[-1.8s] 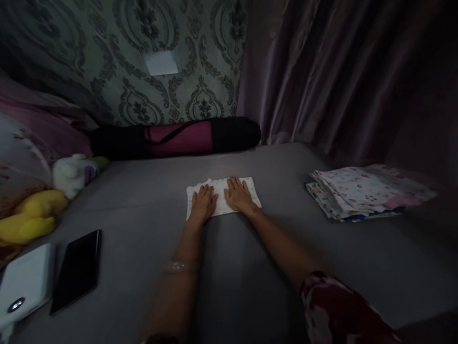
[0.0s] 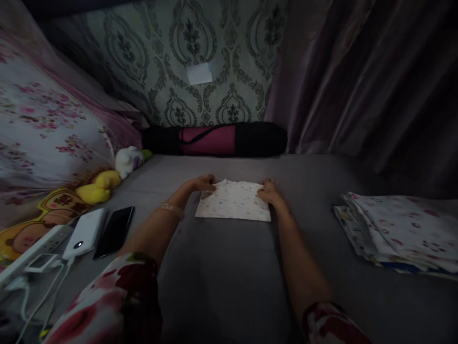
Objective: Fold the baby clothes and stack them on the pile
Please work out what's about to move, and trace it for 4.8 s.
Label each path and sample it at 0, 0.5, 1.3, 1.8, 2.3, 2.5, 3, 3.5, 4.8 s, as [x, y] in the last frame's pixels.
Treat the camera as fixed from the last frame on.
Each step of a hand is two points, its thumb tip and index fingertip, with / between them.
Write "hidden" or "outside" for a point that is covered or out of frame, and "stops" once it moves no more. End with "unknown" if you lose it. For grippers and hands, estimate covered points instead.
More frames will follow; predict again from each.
left hand: [214, 189]/[215, 186] [199, 189]/[201, 191] [205, 201]/[214, 199] [222, 200]/[225, 194] [223, 203]/[223, 194] [219, 201]/[220, 194] [213, 200]/[216, 193] [205, 200]/[209, 192] [197, 191]/[200, 187]
right hand: [262, 191]/[261, 185] [274, 192]/[266, 183] [275, 207]/[262, 205] [256, 185]/[257, 178] [252, 190]/[259, 184] [249, 189]/[256, 182] [233, 193]/[238, 184] [218, 192]/[224, 183] [202, 190]/[206, 183]

